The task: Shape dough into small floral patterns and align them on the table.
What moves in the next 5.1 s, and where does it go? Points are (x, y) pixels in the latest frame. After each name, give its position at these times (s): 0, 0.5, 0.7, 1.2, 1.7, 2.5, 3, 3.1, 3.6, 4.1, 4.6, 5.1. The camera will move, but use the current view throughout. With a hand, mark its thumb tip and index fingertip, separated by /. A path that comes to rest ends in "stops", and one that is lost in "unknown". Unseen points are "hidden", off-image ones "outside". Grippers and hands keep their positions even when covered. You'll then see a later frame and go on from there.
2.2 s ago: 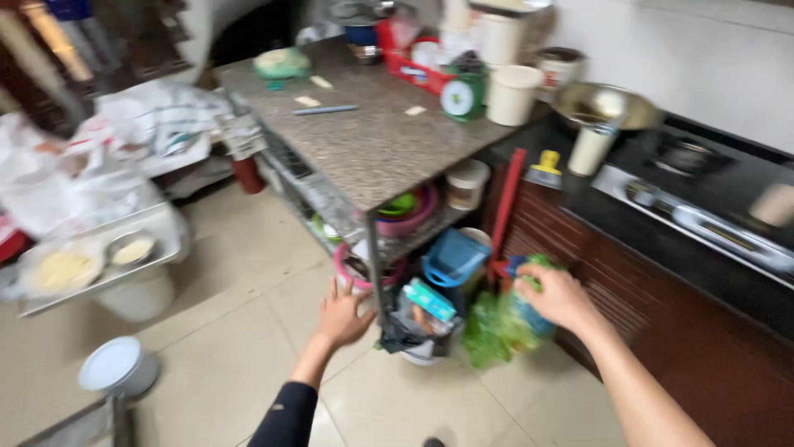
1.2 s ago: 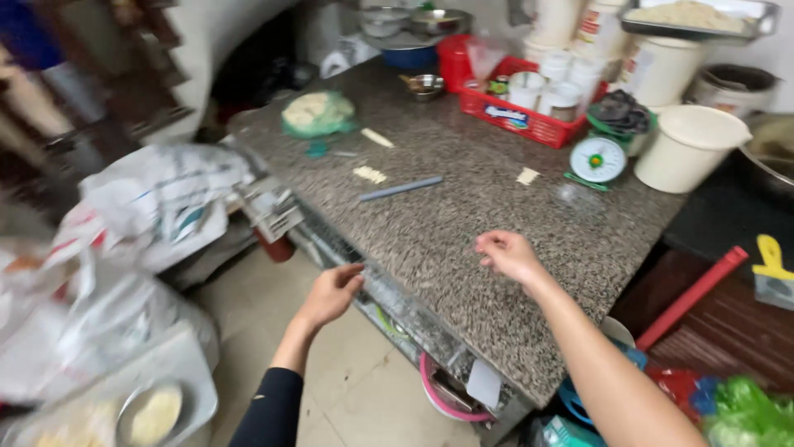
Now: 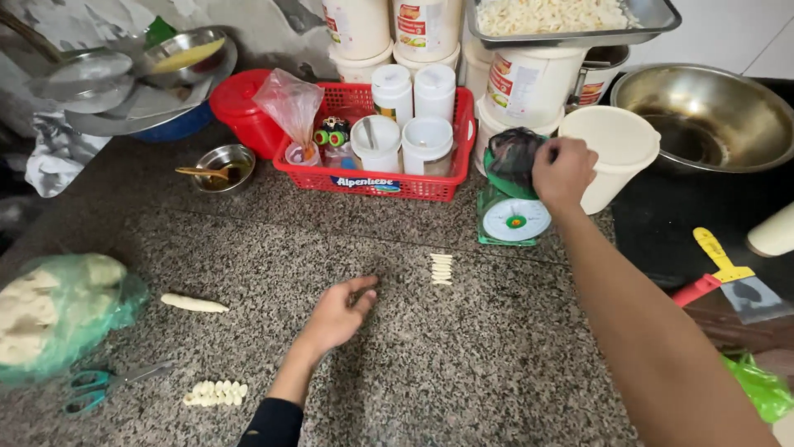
dark patterned cloth: (514, 156) (492, 287) (514, 326) (554, 364) (524, 313) (587, 335) (640, 331) (640, 335) (596, 261) (615, 333) (622, 336) (592, 353)
left hand: (374, 295)/(374, 278) (483, 262)/(474, 256) (478, 272)/(475, 266) outside/(651, 413) (636, 282)/(649, 283) (625, 348)/(633, 310) (764, 344)/(764, 342) (738, 333)/(744, 339) (678, 289)/(693, 299) (688, 379)/(662, 370) (752, 413)/(761, 367) (691, 378)/(701, 372)
right hand: (543, 149)/(549, 148) (493, 216)/(504, 208) (551, 251)/(565, 252) (606, 390)/(587, 375) (621, 331)/(596, 317) (606, 282)/(664, 327) outside/(765, 277) (790, 314)/(746, 291) (666, 352)/(695, 329) (783, 401)/(715, 358) (757, 350)/(745, 322) (691, 295)/(657, 328)

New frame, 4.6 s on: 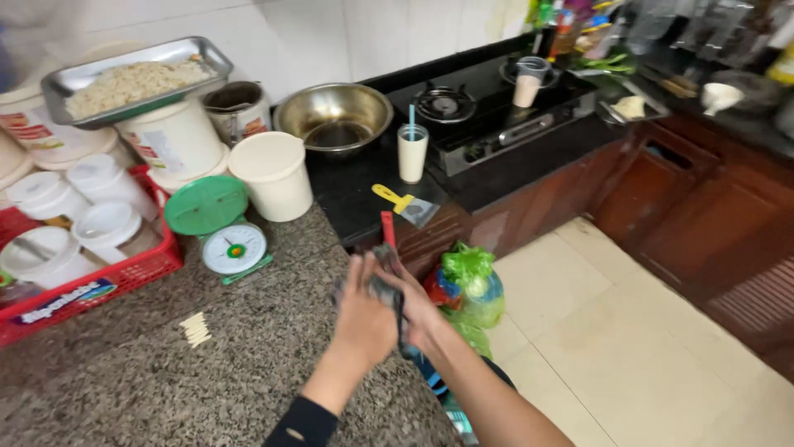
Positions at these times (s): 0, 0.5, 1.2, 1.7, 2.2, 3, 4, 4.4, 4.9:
dark patterned cloth: (388, 293) (388, 318) (369, 199) stops
left hand: (393, 312)/(388, 278) (370, 310)/(375, 301) (255, 381)/(258, 370) outside outside outside outside outside outside
right hand: (384, 269)/(377, 253) (371, 247)/(374, 280) (293, 288)/(291, 290) outside outside outside outside outside outside

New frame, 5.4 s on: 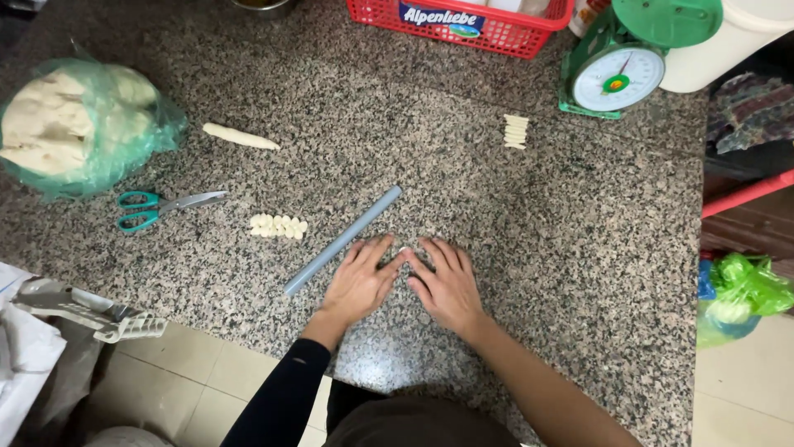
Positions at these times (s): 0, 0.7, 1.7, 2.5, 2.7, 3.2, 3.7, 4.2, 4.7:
gray-blue rolling pin: (344, 241) (344, 241) (391, 259) (402, 240) (402, 236) (396, 246) (400, 250) (397, 268) (359, 234)
left hand: (392, 277)/(403, 252) (400, 272)/(400, 244) (371, 269)/(392, 247) (390, 220)/(389, 189) (389, 211)/(383, 178) (387, 253)/(386, 229) (388, 231)/(382, 203) (388, 278)/(390, 250) (359, 251)/(368, 224)
right hand: (410, 281)/(407, 252) (413, 274)/(419, 242) (418, 263)/(421, 231) (419, 214)/(425, 180) (416, 205)/(431, 167) (418, 250)/(423, 233) (421, 227)/(426, 203) (429, 265)/(433, 233) (415, 286)/(410, 259)

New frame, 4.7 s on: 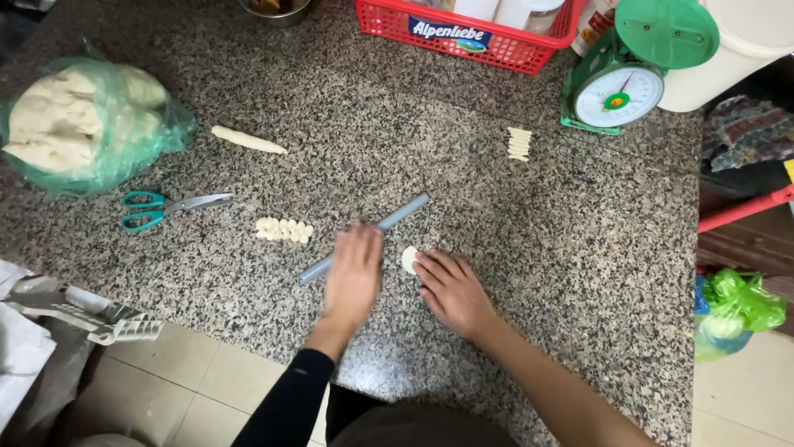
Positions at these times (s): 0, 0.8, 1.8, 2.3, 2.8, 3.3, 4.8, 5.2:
small dough piece: (411, 260) (412, 261) (413, 271) (412, 267) (413, 268) (414, 266) (439, 265) (437, 261)
left hand: (366, 256)/(376, 229) (414, 277)/(412, 251) (408, 289)/(406, 261) (408, 290)/(405, 261) (409, 290)/(405, 264) (409, 295)/(405, 270) (432, 287)/(433, 260) (438, 276)/(430, 244)
right hand: (421, 291)/(416, 264) (429, 273)/(427, 262) (418, 286)/(415, 261) (417, 289)/(417, 264) (417, 291)/(416, 265) (417, 296)/(417, 269) (446, 293)/(442, 264) (444, 276)/(443, 243)

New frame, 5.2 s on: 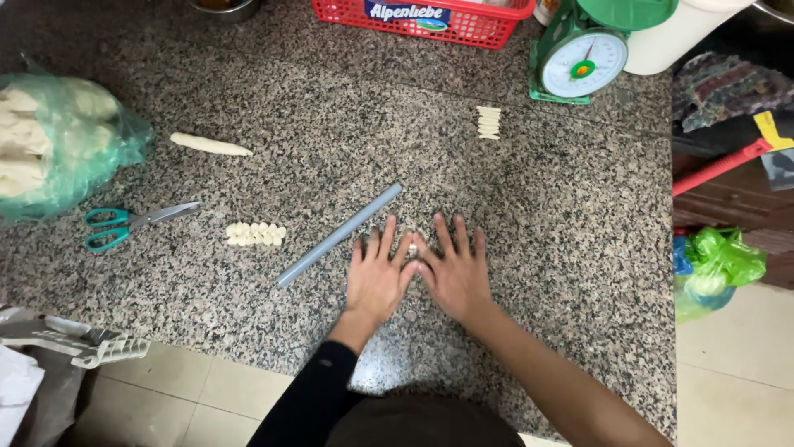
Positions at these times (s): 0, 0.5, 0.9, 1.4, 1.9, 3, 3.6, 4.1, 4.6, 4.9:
small dough piece: (414, 248) (418, 247) (425, 247) (422, 242) (427, 250) (498, 145) (497, 133) stops
left hand: (415, 264)/(405, 232) (412, 263)/(404, 231) (429, 269)/(416, 235) (419, 257)/(412, 227) (413, 259)/(413, 237) (491, 137)/(491, 131) (491, 123)/(493, 117) (476, 123)/(478, 113) (258, 186)/(261, 178) (202, 240)/(206, 232)
right hand: (422, 263)/(418, 230) (425, 266)/(428, 231) (423, 272)/(421, 238) (428, 269)/(434, 233) (444, 262)/(448, 238) (521, 137)/(523, 130) (517, 123)/(521, 118) (530, 140)/(537, 123) (397, 170)/(400, 152) (287, 236)/(291, 214)

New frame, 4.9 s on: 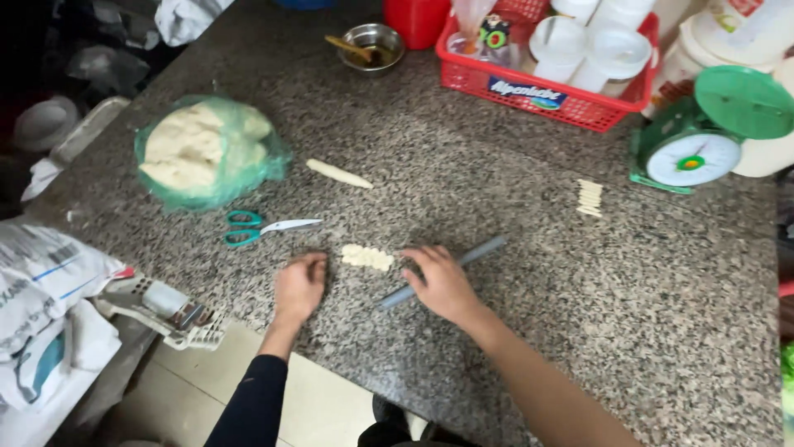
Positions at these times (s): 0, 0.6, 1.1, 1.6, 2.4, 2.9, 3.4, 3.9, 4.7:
small clump of dough pieces: hidden hidden (339, 259) (338, 270) (493, 324) (535, 340) (494, 279) (481, 261) (436, 290)
small dough piece: hidden hidden hidden hidden hidden hidden (488, 296) (411, 265) (349, 301)
left hand: (320, 262)/(322, 256) (324, 259)/(336, 235) (304, 266)/(307, 246) (331, 278)/(333, 252) (490, 338)/(498, 317) (538, 372)/(535, 361) (479, 298)/(480, 286) (406, 273)/(406, 260) (336, 301)/(341, 277)
right hand: (405, 273)/(408, 253) (360, 281)/(360, 258) (345, 269)/(338, 249) (343, 266)/(339, 262) (502, 318)/(488, 308) (529, 323)/(514, 312) (499, 293)/(495, 268) (487, 270)/(490, 246) (451, 297)/(439, 267)

